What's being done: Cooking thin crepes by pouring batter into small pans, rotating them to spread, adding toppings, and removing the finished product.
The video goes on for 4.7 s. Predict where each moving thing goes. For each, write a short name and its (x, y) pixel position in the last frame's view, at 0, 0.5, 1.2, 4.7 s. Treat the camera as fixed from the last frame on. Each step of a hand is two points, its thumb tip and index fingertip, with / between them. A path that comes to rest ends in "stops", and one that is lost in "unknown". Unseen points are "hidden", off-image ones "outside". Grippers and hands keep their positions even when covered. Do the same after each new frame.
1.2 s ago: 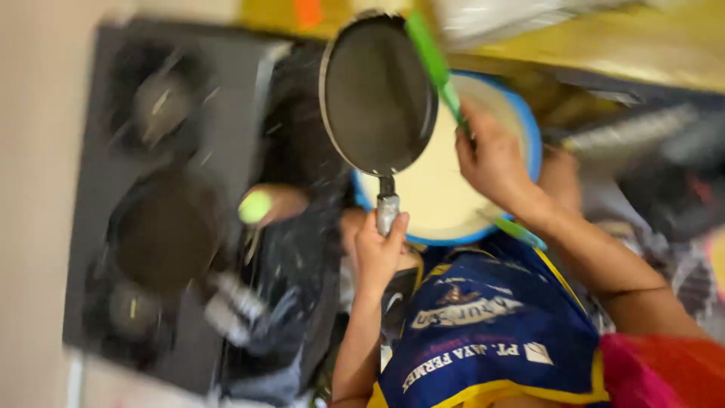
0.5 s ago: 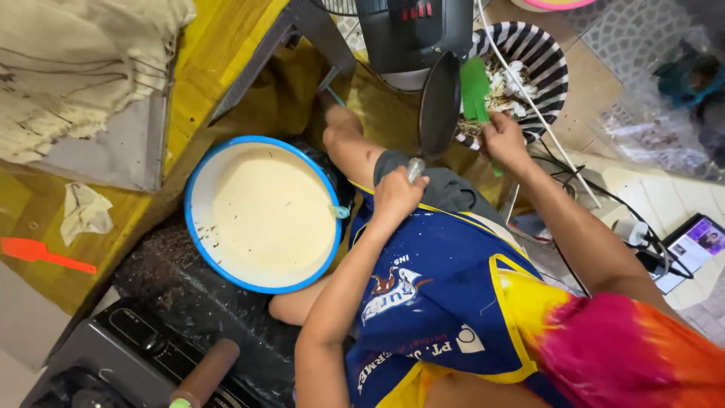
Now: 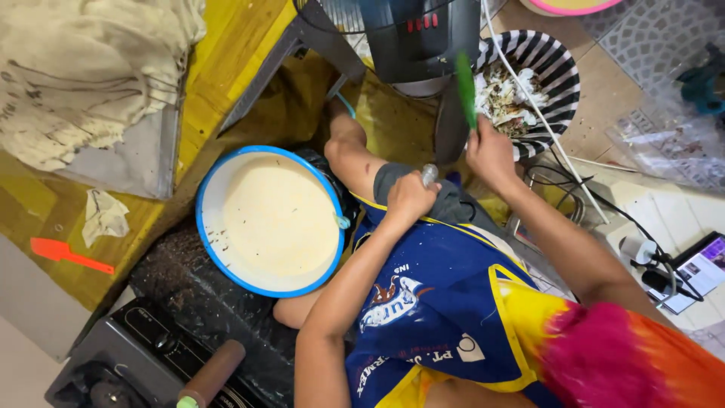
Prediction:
small black frying pan: (450, 122) (460, 116) (442, 109) outside
green plastic spatula: (468, 100) (482, 106) (519, 113) hidden
small crepe with chocolate lines: (105, 215) (105, 215) (105, 215) (60, 221)
left hand: (436, 185)/(424, 186) (443, 185)/(430, 185) (405, 185)/(409, 193) (27, 259)/(31, 263)
right hand: (472, 128)/(476, 115) (481, 128)/(484, 123) (520, 141)/(521, 126) (39, 192)/(49, 181)

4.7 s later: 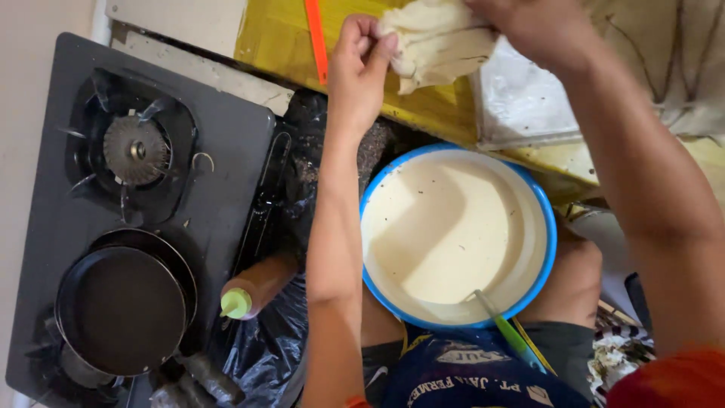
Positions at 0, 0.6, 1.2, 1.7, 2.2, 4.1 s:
small crepe with chocolate lines: (438, 43) (523, 94) (522, 92) (528, 102) (528, 104) (685, 76)
left hand: (390, 35)/(380, 39) (478, 50)/(472, 46) (532, 149)/(523, 149) (524, 157)/(524, 155) (504, 150)/(508, 125) (649, 14)/outside

